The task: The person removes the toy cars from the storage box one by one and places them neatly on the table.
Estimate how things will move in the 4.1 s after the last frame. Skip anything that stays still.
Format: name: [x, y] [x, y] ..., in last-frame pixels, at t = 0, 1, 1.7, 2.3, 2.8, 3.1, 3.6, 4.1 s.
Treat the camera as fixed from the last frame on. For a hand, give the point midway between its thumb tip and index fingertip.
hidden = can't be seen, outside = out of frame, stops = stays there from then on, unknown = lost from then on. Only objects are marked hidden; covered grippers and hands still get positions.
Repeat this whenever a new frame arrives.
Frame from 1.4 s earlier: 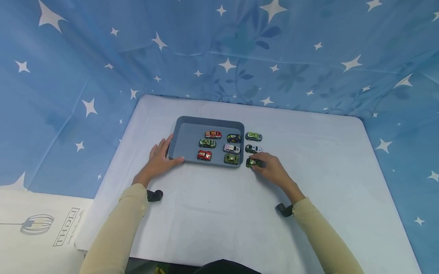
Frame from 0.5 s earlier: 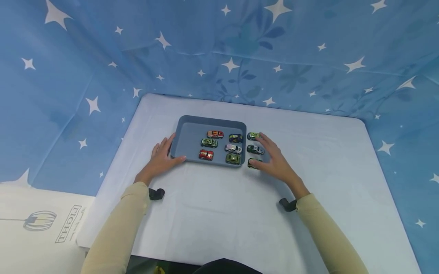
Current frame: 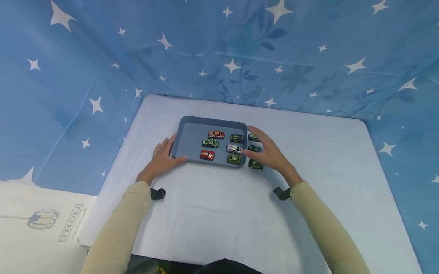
orange and silver toy car: [216, 135] [216, 135] [216, 135] [214, 135] [215, 135] [215, 135] [216, 132] [224, 129]
right hand: [248, 139] [217, 126] [213, 125] [215, 129] [217, 135] [217, 135] [217, 132] [227, 129]

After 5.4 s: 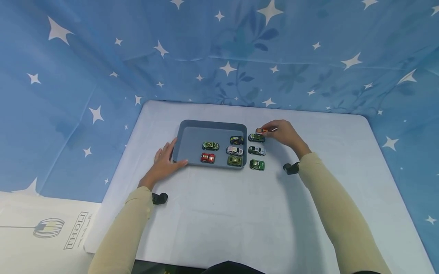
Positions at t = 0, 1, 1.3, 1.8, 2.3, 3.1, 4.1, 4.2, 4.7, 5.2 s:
orange and silver toy car: [263, 131] [279, 139] stops
right hand: [266, 131] [283, 139] [282, 139] [280, 140] [280, 138] [275, 124] [243, 119] [240, 119] [224, 125] [213, 135]

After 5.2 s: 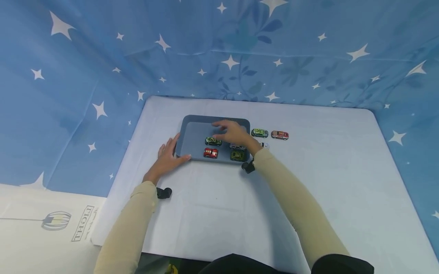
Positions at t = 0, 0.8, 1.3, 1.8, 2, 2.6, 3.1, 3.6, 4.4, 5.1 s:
green and black patterned toy car: [213, 141] [213, 140] [213, 140] [216, 137] [222, 133] [244, 129] [260, 132] [274, 139] [281, 144] [282, 145]
right hand: [216, 131] [213, 140] [214, 141] [218, 137] [223, 134] [246, 130] [262, 133] [277, 139] [284, 144] [285, 147]

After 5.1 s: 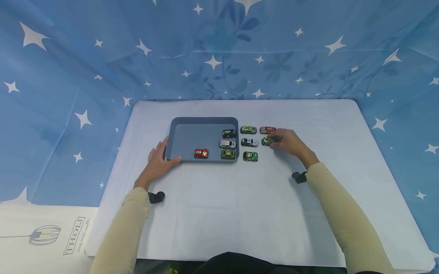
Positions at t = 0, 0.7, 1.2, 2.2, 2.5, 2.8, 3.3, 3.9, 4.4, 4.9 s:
right hand: [274, 142] [273, 136] [260, 127] [211, 138] [204, 143] [199, 147] [198, 150] [199, 153] [199, 152] [203, 148]

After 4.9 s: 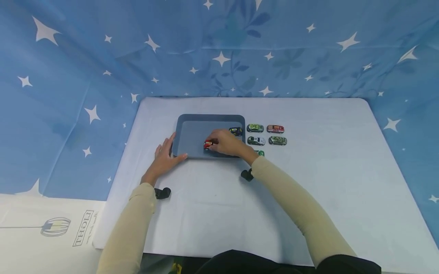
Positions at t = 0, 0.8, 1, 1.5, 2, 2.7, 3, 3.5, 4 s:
red toy car: [211, 144] [231, 138] [238, 138] [256, 141] [271, 146] [279, 153] stops
right hand: [210, 145] [232, 139] [239, 139] [261, 141] [275, 147] [281, 154] [281, 155] [280, 151] [277, 143]

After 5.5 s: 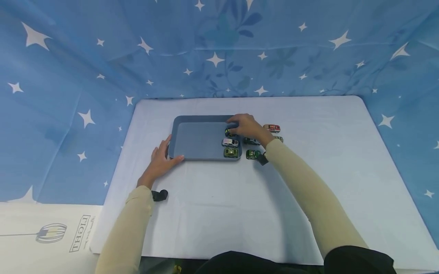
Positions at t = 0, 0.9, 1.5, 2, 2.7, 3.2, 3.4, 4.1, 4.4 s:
black toy car with green markings: [231, 132] [230, 131] [229, 127] [247, 117] [275, 117] [292, 122] [294, 125] [293, 128] [295, 129]
right hand: [231, 127] [231, 131] [229, 127] [247, 119] [277, 118] [295, 123] [296, 125] [296, 129] [298, 129]

